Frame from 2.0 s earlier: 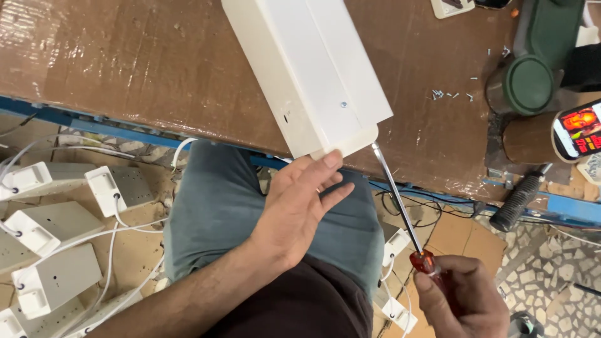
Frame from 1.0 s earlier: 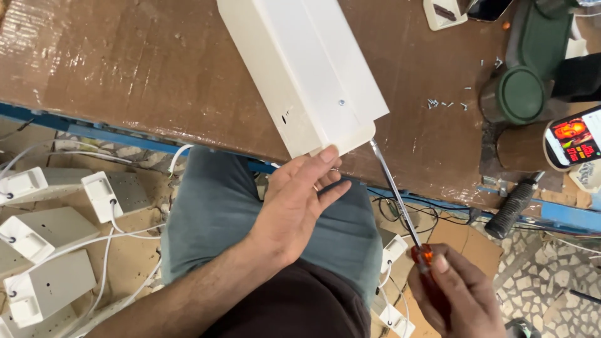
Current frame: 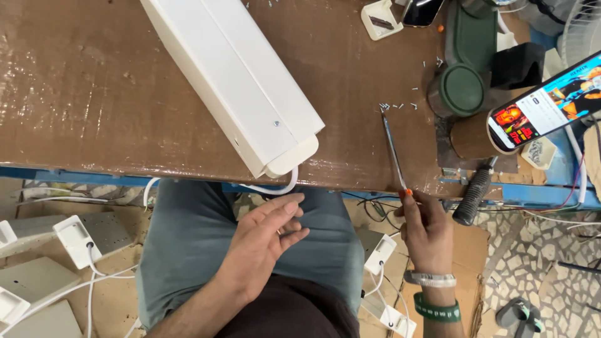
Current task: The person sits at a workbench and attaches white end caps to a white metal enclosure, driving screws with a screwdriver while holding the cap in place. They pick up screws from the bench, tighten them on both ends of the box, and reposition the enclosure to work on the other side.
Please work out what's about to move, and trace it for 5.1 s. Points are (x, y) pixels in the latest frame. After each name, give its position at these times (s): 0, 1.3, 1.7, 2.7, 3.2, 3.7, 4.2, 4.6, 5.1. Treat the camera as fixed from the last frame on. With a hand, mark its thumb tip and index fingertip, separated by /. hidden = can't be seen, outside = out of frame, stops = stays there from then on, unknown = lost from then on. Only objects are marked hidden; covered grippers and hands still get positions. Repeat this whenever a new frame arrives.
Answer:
red-handled screwdriver: (402, 180) (385, 224) (387, 216) (399, 210) (404, 235) (401, 246) (402, 250) (401, 247) (392, 251)
small silver screw: (382, 108) (354, 143) (359, 138) (380, 131) (372, 149) (364, 162) (361, 166) (360, 163) (341, 173)
left hand: (288, 207)/(301, 198) (345, 141)/(352, 129) (353, 142)/(357, 130) (369, 130)/(370, 117) (365, 144)/(374, 156) (354, 163)/(362, 164) (354, 163)/(362, 165) (350, 162)/(358, 163) (333, 172)/(343, 171)
right hand: (408, 199)/(404, 195) (395, 247)/(387, 238) (396, 235)/(389, 228) (406, 236)/(405, 226) (417, 266)/(414, 250) (413, 276)/(414, 257) (416, 280)/(416, 262) (418, 278)/(414, 260) (403, 277)/(407, 261)

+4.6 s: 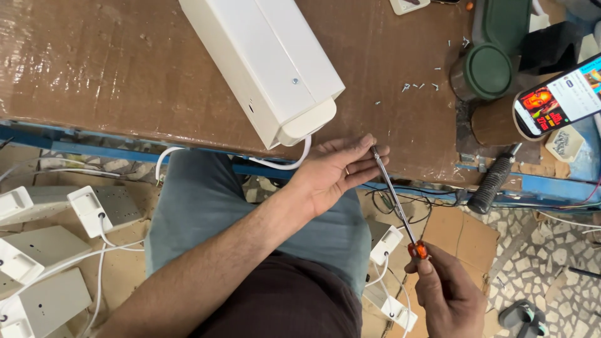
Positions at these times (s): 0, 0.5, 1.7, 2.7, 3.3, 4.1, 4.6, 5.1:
red-handled screwdriver: (410, 234) (400, 237) (362, 231) (367, 231) (343, 226) (331, 233) stops
white plastic end cap: (309, 122) (309, 122) (301, 127) (288, 133) (287, 125) (294, 122) (295, 124) (293, 120)
small silver screw: (373, 146) (353, 154) hidden hidden (293, 147) (287, 148) (285, 149) (282, 145)
left hand: (364, 142)/(371, 144) (345, 150)/(356, 150) (295, 158)/(310, 141) (292, 161)/(308, 149) (298, 159)/(314, 161) (296, 155)/(309, 159) (295, 154)/(308, 162) (290, 148)/(304, 156)
right hand: (426, 265)/(422, 248) (410, 262)/(416, 247) (378, 256)/(370, 244) (377, 255)/(375, 239) (346, 259)/(364, 238) (342, 266)/(344, 253) (340, 264)/(328, 262) (350, 257)/(322, 268)

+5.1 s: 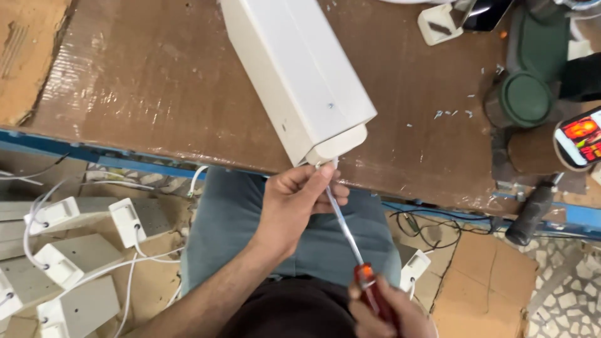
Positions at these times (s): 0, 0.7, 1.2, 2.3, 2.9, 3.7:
red-handled screwdriver: (359, 257) (361, 254) (361, 254) (353, 254) (387, 256) (407, 235)
left hand: (326, 170)/(339, 178) (327, 165)/(339, 174) (329, 166)/(340, 174) (324, 171)/(334, 179) (350, 192)/(365, 190) (360, 155)/(378, 158)
right hand: (383, 280)/(353, 291) (387, 283)/(352, 290) (371, 290)/(369, 270) (379, 280)/(352, 281) (401, 289)/(392, 277) (420, 266)/(427, 252)

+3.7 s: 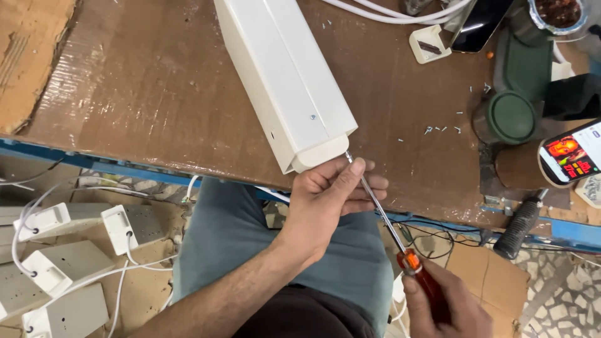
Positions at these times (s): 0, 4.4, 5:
red-handled screwdriver: (401, 245) (416, 227) (411, 225)
white metal enclosure: (283, 77) hidden (220, 76)
white plastic end cap: (321, 154) hidden (260, 147)
right hand: (414, 276)/(421, 262) (436, 246)/(427, 242) (427, 262)/(439, 248)

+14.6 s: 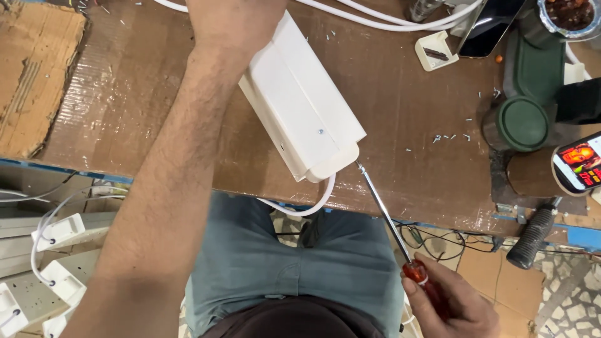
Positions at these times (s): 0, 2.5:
right hand: (408, 282)/(423, 259) (434, 264)/(414, 258)

